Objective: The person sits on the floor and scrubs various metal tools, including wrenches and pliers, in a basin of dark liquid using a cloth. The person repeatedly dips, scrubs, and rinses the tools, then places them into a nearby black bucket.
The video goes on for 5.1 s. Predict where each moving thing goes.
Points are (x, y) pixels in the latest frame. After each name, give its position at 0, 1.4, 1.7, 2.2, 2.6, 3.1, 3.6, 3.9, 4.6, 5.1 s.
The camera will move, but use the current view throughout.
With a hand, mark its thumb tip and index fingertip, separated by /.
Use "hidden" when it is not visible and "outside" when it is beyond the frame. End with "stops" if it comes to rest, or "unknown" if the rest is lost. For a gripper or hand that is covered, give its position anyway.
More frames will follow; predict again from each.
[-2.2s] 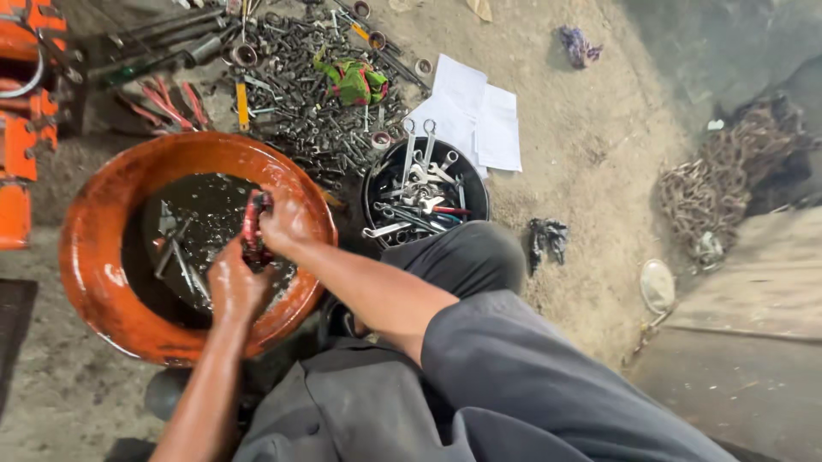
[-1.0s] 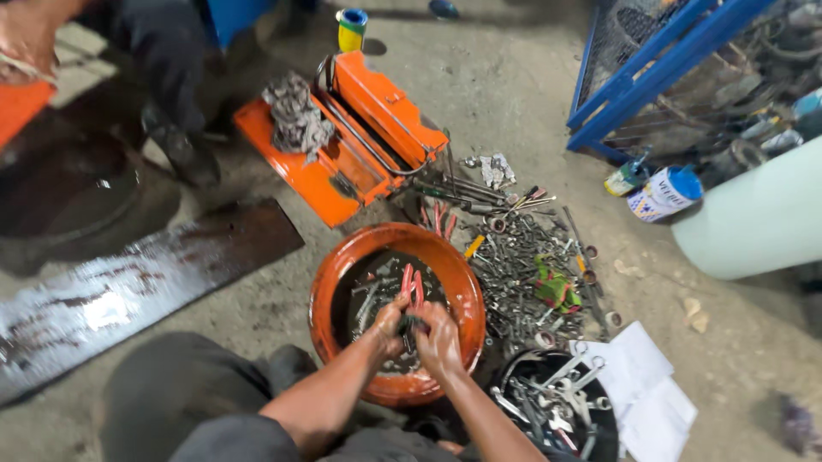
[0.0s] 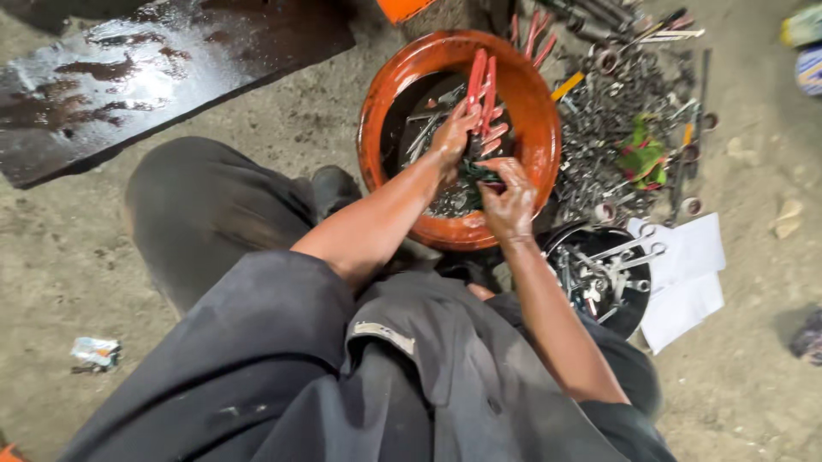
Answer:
red-handled pliers: (480, 103) (475, 120) (471, 122) (494, 175) (490, 183) (482, 155) (464, 158) (464, 157) (464, 163) (452, 179)
dark wet scrubbing cloth: (482, 175) (481, 189) (474, 198) (476, 195) (478, 193) (480, 191) (468, 202) (465, 201) (456, 206) (516, 209)
left hand: (476, 105)/(485, 91) (474, 105)/(491, 109) (474, 114)/(490, 118) (479, 176)/(489, 169) (492, 176)/(507, 134) (477, 161)/(474, 139) (474, 154)/(471, 143) (474, 143)/(472, 139) (478, 160)/(473, 150) (468, 166)/(469, 148)
right hand: (483, 184)/(484, 168) (485, 192)/(480, 174) (475, 203)/(473, 189) (525, 180)/(496, 177) (503, 174)/(496, 167) (492, 184)/(494, 171) (477, 189)/(474, 180) (458, 211)/(459, 204) (453, 208)/(448, 204) (518, 191)/(518, 167)

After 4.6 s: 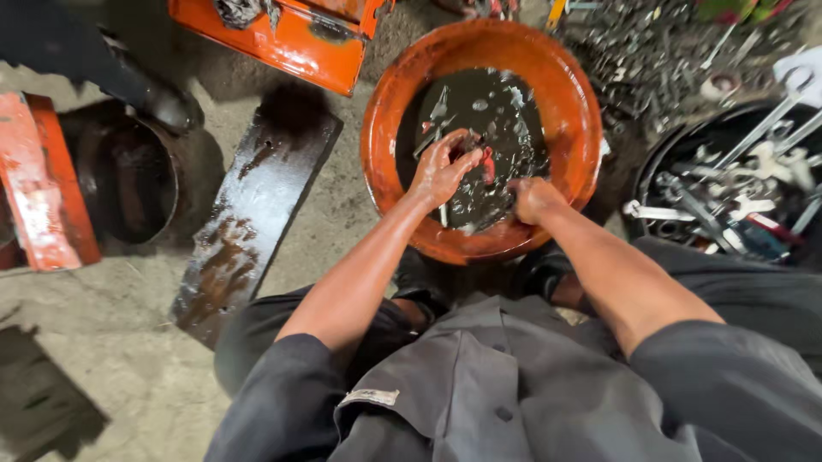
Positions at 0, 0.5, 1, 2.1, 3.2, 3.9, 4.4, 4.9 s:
red-handled pliers: (475, 157) (487, 169) (504, 183) (503, 215) (526, 193) (532, 179) (517, 185) (510, 185)
dark wet scrubbing cloth: (520, 184) (536, 187) (488, 174) hidden hidden (548, 148) (549, 149) (540, 161)
left hand: (484, 147)/(481, 135) (492, 148)/(486, 127) (500, 165)/(501, 144) (505, 173)/(482, 157) (537, 167)/(530, 158) (533, 151)/(529, 136) (524, 140)/(528, 114) (516, 138)/(529, 138)
right hand: (515, 190)/(512, 186) (521, 172)/(512, 139) (476, 133)/(469, 138) (529, 152)/(526, 153) (546, 166)/(534, 155) (540, 144)/(549, 133) (537, 120)/(544, 116) (520, 144)/(527, 137)

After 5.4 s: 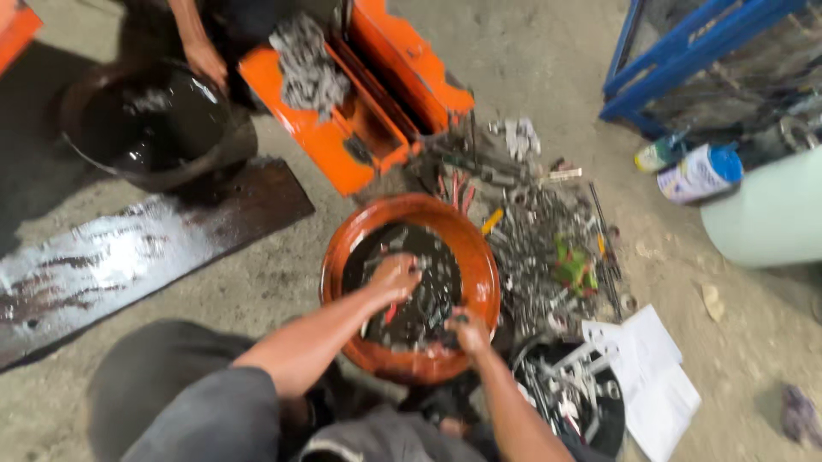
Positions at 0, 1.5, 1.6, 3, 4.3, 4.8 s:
red-handled pliers: (396, 298) (395, 285) (400, 281) (399, 271) (442, 305) (531, 380)
dark wet scrubbing cloth: (450, 326) (453, 298) (454, 287) (400, 288) hidden (400, 320)
left hand: (418, 279)/(414, 277) (402, 250)/(406, 252) (402, 250)/(409, 255) (409, 239)/(402, 246) (425, 225)/(426, 240) (388, 244)/(383, 247)
right hand: (440, 330)/(449, 317) (460, 283)/(450, 276) (455, 276)/(453, 266) (414, 295)/(420, 260) (439, 330)/(454, 316) (522, 407)/(555, 374)

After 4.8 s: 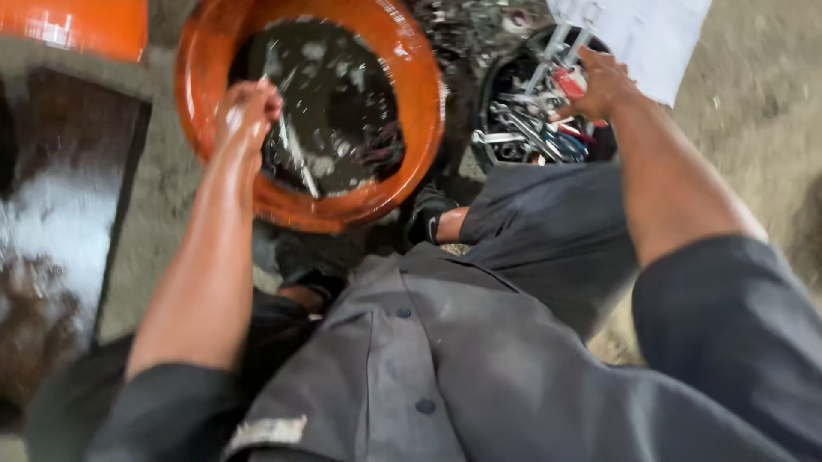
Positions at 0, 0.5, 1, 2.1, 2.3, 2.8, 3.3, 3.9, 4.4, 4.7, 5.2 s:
red-handled pliers: (565, 80) (593, 99) stops
dark wet scrubbing cloth: (381, 144) (381, 144) (382, 108) (379, 80) (353, 97) (313, 130) (346, 139) (347, 133) (349, 128) (349, 125) (361, 139)
short dark metal rod: hidden hidden hidden (324, 115) (341, 138) (347, 133) (318, 115) (350, 21) (535, 53) (620, 68) hidden
left hand: (272, 80)/(273, 88) (303, 140)/(287, 140) (300, 124)/(282, 120) (334, 125)/(338, 121) (335, 118)/(342, 119) (336, 112)/(340, 105) (322, 115)/(338, 131) (360, 99)/(359, 103) (332, 124)/(339, 108) (268, 143)/(260, 132) (278, 130)/(266, 113)
right hand: (562, 123)/(590, 50) (387, 129)/(380, 92) (383, 129)/(375, 103) (372, 41)/(358, 62) (323, 97)/(305, 73) (258, 148)/(264, 150) (320, 172)/(312, 151) (350, 69)/(358, 51) (446, 72)/(437, 60) (602, 90)/(602, 93) (585, 95)/(592, 82)

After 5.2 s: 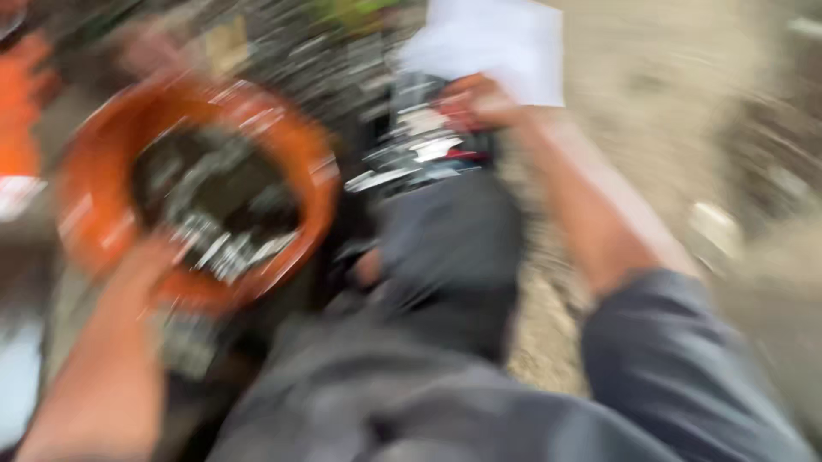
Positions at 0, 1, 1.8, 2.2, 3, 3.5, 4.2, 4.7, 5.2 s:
dark wet scrubbing cloth: (279, 213) (310, 228) (287, 219) (283, 192) (266, 201) (266, 217) (307, 208) (292, 239) (303, 245)
long silver socket wrench: hidden (205, 214) (285, 241) (282, 223) (217, 155) (188, 179) (192, 205) (194, 197) (322, 35)
left hand: (194, 234)/(180, 223) (215, 232)/(216, 237) (285, 234)/(284, 226) (291, 253)/(297, 250) (273, 249)/(258, 236) (204, 185)/(218, 196) (139, 197)/(160, 198) (182, 209)/(183, 188) (223, 222)/(224, 208)
right hand: (461, 104)/(463, 90) (313, 228)/(301, 220) (272, 228)/(270, 208) (267, 175)/(269, 180) (251, 224)/(249, 216) (264, 247)/(248, 235) (302, 230)/(302, 215) (276, 245)/(264, 239) (349, 101)/(347, 105)

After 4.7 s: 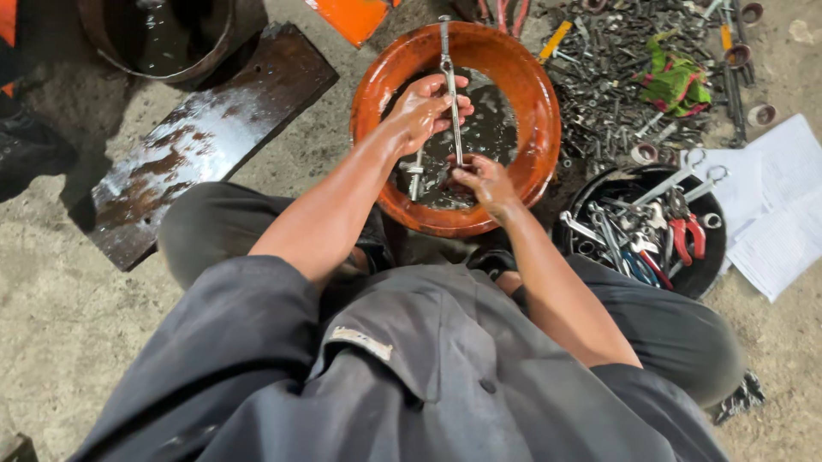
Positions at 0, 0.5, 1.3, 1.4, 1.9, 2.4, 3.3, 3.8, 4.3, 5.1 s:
dark wet scrubbing cloth: (460, 180) (461, 190) (491, 136) (504, 118) (495, 150) (460, 182) (490, 166) (490, 185) hidden hidden
long silver socket wrench: (452, 92) (699, 79) stops
silver socket extension bar: (416, 173) (416, 173) (415, 169) (415, 172) (415, 138) (460, 139) (480, 173) (458, 151) (475, 129) (456, 97)
left hand: (452, 93)/(463, 82) (437, 124)/(442, 116) (422, 148)/(412, 138) (424, 149)/(411, 139) (419, 154)/(416, 159) (469, 139)/(478, 147) (480, 190)/(474, 188) (434, 179)/(421, 172) (463, 122)/(458, 106) (459, 90)/(459, 92)
right hand: (457, 173)/(451, 161) (603, 133)/(595, 135) (493, 148)/(502, 135) (483, 155)/(498, 126) (485, 159)/(490, 146) (451, 180)/(459, 170) (491, 131)/(501, 130) (492, 167)/(500, 152) (492, 155)/(490, 146) (476, 151)/(479, 130)

